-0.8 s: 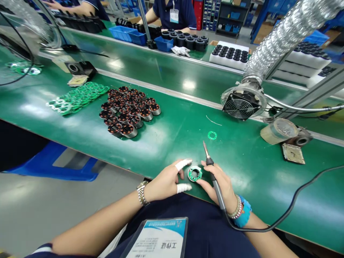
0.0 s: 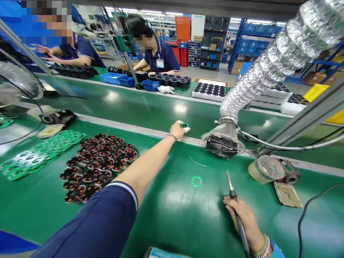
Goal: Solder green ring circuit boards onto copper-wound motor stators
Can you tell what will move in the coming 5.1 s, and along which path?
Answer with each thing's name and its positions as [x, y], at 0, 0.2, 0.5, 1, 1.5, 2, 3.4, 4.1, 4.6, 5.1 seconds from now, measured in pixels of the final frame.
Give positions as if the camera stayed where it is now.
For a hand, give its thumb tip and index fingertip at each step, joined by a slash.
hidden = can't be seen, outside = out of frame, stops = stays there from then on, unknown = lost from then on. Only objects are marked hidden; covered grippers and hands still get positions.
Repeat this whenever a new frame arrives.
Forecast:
motor stator with green circuit board: [184, 127] [183, 127] [169, 132] stops
soldering iron: [235, 206] [220, 203] [201, 185] [204, 224] [208, 249] [202, 257] outside outside outside outside
green ring circuit board: [197, 182] [197, 182] [193, 183] [189, 229] outside stops
copper-wound motor stator: hidden hidden hidden [142, 175] [168, 244] [165, 255] outside outside outside outside
left hand: [189, 130]/[184, 125] [189, 131]/[183, 124] [163, 155]/[160, 143] [148, 181]/[146, 180] outside/[167, 229] outside/[171, 243] outside outside outside outside/[175, 257]
right hand: [229, 207]/[225, 203] [215, 207]/[211, 201] [197, 192]/[193, 185] [196, 230]/[191, 219] [199, 257]/[194, 246] outside/[187, 252] outside outside outside outside

